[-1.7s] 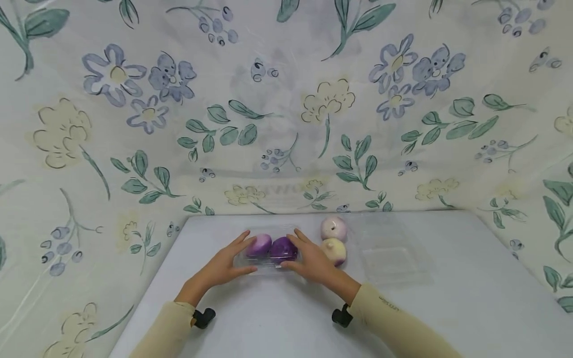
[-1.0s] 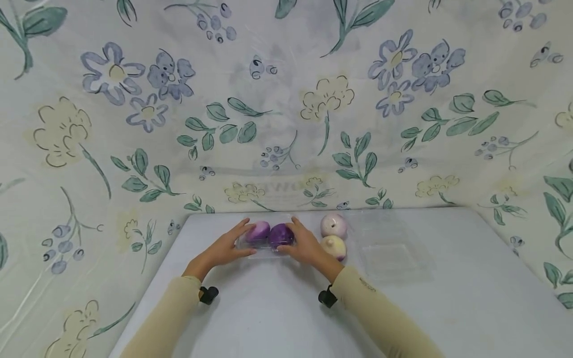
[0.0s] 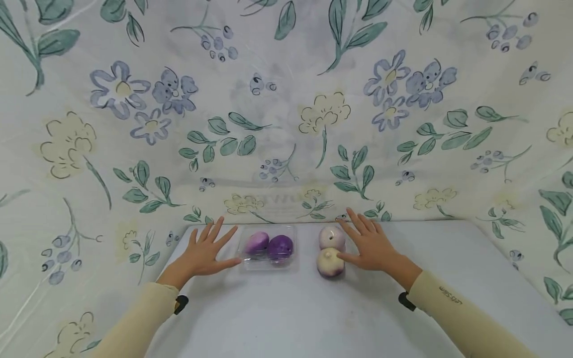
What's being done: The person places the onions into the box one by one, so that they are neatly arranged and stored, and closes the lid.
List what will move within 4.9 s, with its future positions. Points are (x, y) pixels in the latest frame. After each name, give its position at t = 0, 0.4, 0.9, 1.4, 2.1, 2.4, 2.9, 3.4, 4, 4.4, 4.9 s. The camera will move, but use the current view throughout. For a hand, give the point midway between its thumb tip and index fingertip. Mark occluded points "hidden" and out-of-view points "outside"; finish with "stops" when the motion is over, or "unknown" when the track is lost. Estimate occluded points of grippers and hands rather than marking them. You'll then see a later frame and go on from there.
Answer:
left hand: (225, 242) (218, 245) (215, 246) (217, 245) (241, 236) (254, 235) (267, 236) unknown
right hand: (324, 235) (353, 238) (371, 241) (376, 248) (378, 257) (385, 259) stops

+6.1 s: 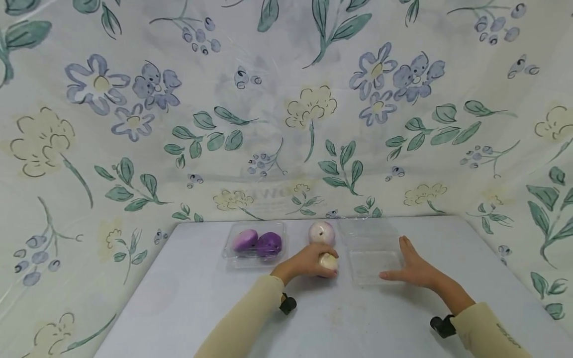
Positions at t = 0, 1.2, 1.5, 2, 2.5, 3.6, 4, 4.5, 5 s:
pale yellow onion: (325, 264) (324, 260) (322, 258) (324, 257) (325, 254) (345, 243) (363, 242) (376, 250) (383, 255)
left hand: (322, 265) (319, 263) (319, 261) (319, 261) (320, 257) (339, 244) (355, 241) (366, 249) (374, 255)

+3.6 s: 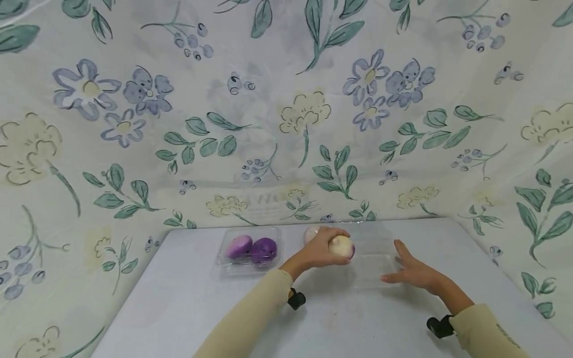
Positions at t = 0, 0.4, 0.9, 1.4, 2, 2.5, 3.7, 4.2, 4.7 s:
pale yellow onion: (340, 248) (358, 246) (371, 254) (378, 259) (382, 261) stops
left hand: (335, 248) (350, 245) (361, 252) (369, 259) (372, 261) (371, 259) (373, 261) (372, 262) (373, 257)

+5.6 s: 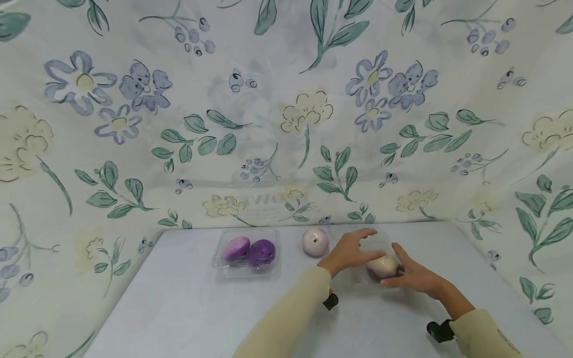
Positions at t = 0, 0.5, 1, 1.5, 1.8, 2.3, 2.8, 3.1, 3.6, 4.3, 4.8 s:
left hand: (365, 241) (342, 226) (324, 226) (314, 220) (311, 219) (308, 219) (309, 215) (311, 218) (312, 236) (313, 242) (314, 247)

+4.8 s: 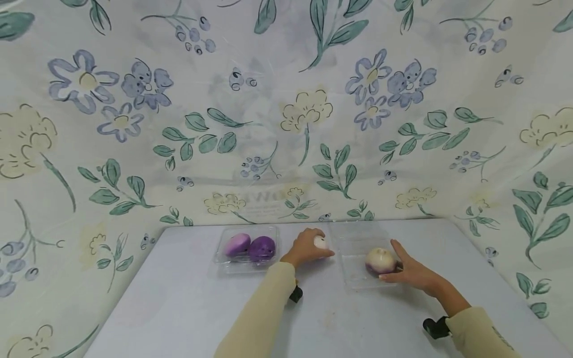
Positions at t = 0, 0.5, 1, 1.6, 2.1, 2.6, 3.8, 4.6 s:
pinkish-white onion: (318, 245) (317, 246) (316, 246) (316, 245) (316, 246) (317, 243) (333, 238) (352, 246)
left hand: (314, 244) (313, 245) (312, 245) (310, 243) (309, 244) (310, 241) (327, 236) (346, 244)

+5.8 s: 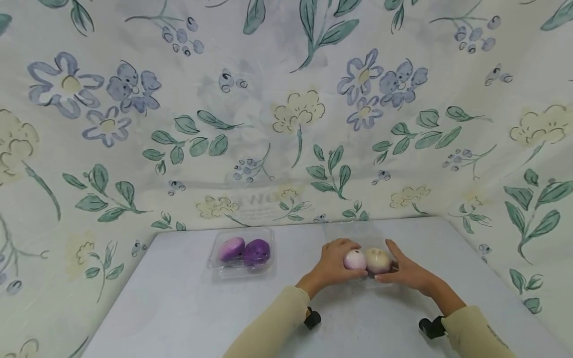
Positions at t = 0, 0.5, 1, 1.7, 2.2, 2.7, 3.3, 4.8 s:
clear plastic clamshell box: (362, 259) (360, 258) (358, 258) (358, 258) (358, 258) (357, 258) (355, 257) (351, 255)
left hand: (347, 258) (347, 260) (342, 256) (338, 258) (337, 259) (325, 245) (311, 237) (305, 232)

